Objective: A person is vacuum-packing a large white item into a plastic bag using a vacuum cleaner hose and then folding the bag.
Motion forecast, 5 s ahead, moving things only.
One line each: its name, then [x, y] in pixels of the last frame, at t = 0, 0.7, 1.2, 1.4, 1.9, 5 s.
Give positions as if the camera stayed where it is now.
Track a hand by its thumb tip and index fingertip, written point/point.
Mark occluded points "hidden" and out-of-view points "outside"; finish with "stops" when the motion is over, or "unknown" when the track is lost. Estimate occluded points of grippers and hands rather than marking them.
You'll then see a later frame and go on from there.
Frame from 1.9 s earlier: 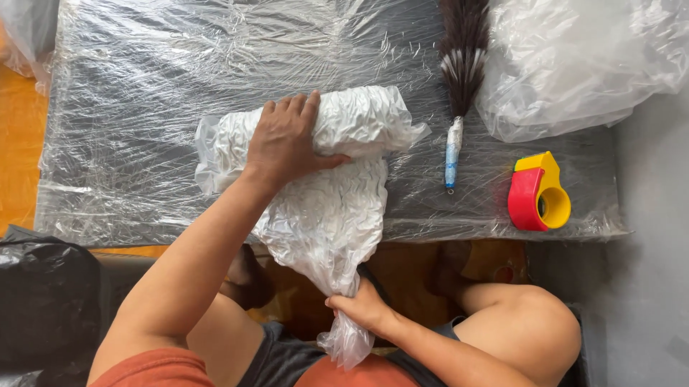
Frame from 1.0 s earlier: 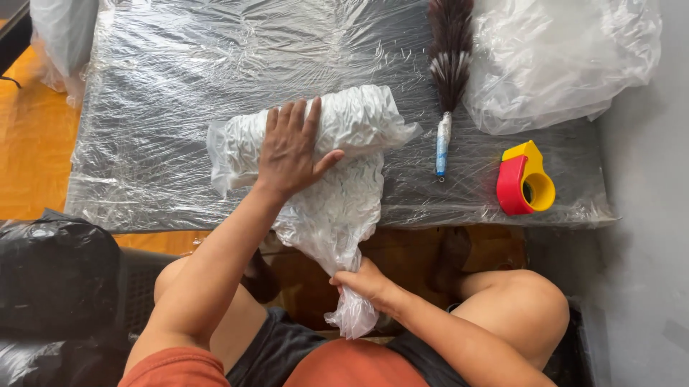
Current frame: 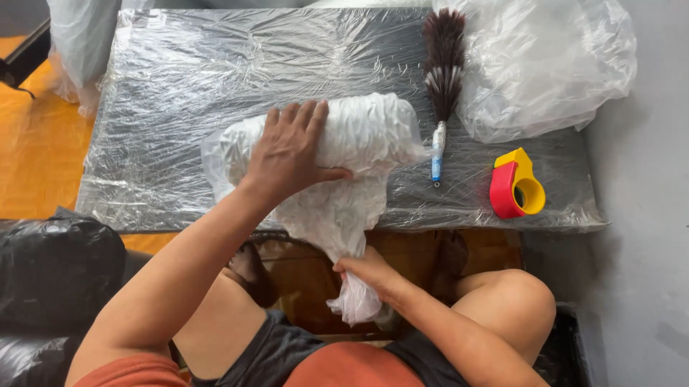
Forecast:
white item in clear plastic bag: [334, 181] [339, 177] [335, 173] [332, 168] [329, 165] [325, 154]
left hand: [349, 179]/[323, 102] [361, 181]/[333, 130] [358, 160]/[322, 109] [355, 151]/[319, 100] [349, 136]/[327, 82] unknown

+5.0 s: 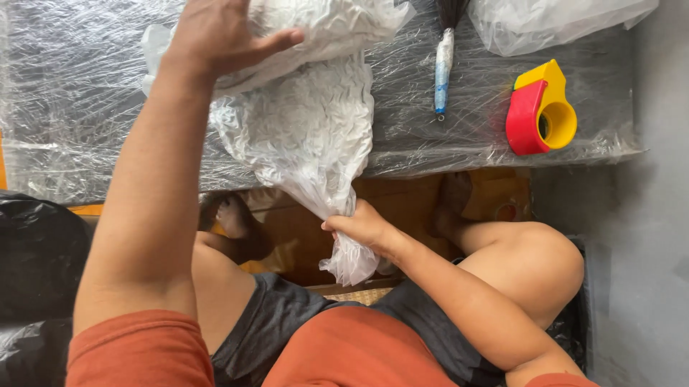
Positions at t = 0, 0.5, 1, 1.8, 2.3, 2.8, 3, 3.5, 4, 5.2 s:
white item in clear plastic bag: [299, 95] [299, 101] [300, 96] [328, 146] [314, 116] [330, 63] [327, 62] [317, 69] [318, 70] [309, 83]
vacuum hose with grey nozzle tube: [385, 267] [381, 268] [383, 270] [376, 276] [369, 276] [364, 256] [359, 258] [347, 268] [338, 265] [321, 251]
right hand: [326, 225]/[331, 224] [325, 227]/[330, 228] [327, 227]/[331, 228] [325, 227]/[333, 232] [324, 223]/[320, 219] [328, 186]/[331, 183] [323, 182]/[335, 188] [314, 186]/[321, 196] [299, 172]/[303, 180] [299, 143]/[288, 164]

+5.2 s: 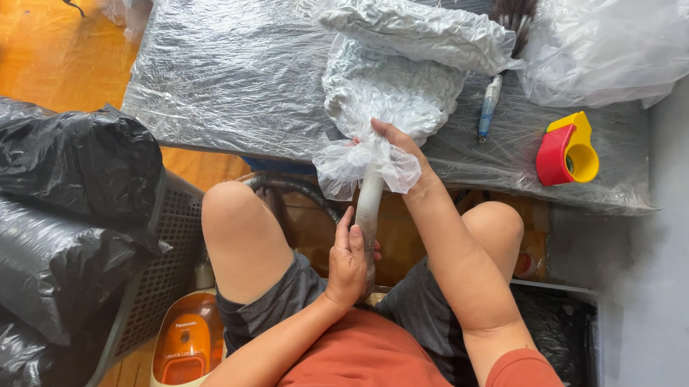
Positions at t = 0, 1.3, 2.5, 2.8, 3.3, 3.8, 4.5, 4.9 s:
white item in clear plastic bag: [396, 77] [403, 75] [397, 77] [398, 73] [401, 74] [396, 73] [388, 89] [376, 92]
vacuum hose with grey nozzle tube: [366, 220] [376, 244] [349, 207] [347, 195] [352, 190] [342, 187] [333, 205] [333, 205]
left hand: [353, 229]/[351, 209] [345, 279]/[364, 287] [363, 198]/[358, 216] [385, 178]/[384, 196] [404, 175]/[402, 186] [408, 188]/[405, 191] [188, 300]/[165, 304] [222, 373]/[174, 369]
right hand: [374, 123]/[358, 140] [394, 122]/[392, 138] [383, 171]/[392, 169] [388, 171]/[401, 181] [391, 175]/[405, 188] [387, 169]/[403, 181] [385, 175]/[402, 177] [390, 179]/[395, 177]

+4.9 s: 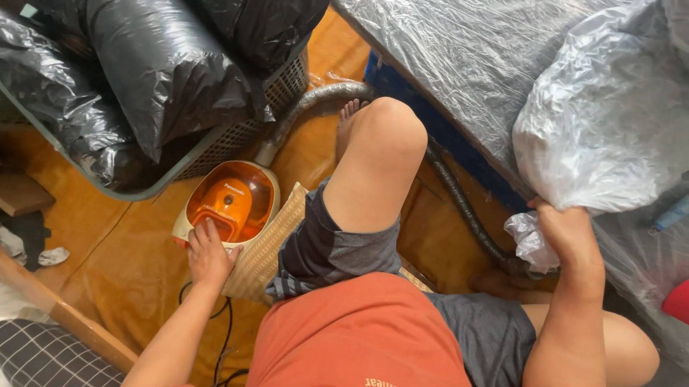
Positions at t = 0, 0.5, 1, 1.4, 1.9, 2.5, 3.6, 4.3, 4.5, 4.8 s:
white item in clear plastic bag: [608, 108] [648, 102] [653, 97] [651, 102] [592, 109] [549, 157] [667, 103] outside outside outside
left hand: [242, 245]/[206, 217] [240, 251]/[204, 222] [241, 248]/[205, 248] [237, 242]/[193, 240] [240, 254]/[196, 239] [236, 255]/[193, 245] [573, 102]/[509, 96] outside/[671, 81] outside [628, 66]/[606, 41]
right hand: [536, 203]/[535, 202] [540, 203]/[528, 199] [542, 202]/[531, 199] [543, 204]/[529, 198] [537, 204]/[545, 197] [540, 203]/[542, 206] [557, 210]/[552, 210] [569, 213]/[568, 216] [547, 211]/[555, 201] [561, 184]/[569, 178]

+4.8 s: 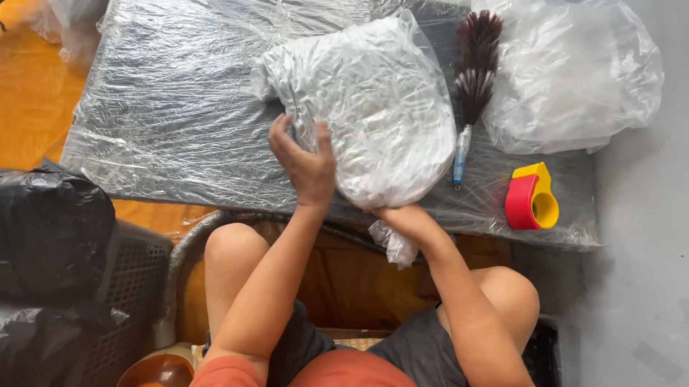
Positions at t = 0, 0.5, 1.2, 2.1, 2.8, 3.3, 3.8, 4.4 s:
white item in clear plastic bag: [368, 110] [371, 113] [402, 106] [401, 117] stops
left hand: [325, 126]/[303, 119] [323, 112]/[317, 97] [434, 191]/[421, 149] [351, 137]/[323, 132] [351, 144]/[327, 142] stops
right hand: [360, 213]/[376, 196] [370, 218]/[385, 203] [381, 217]/[394, 211] [376, 220]/[387, 217] stops

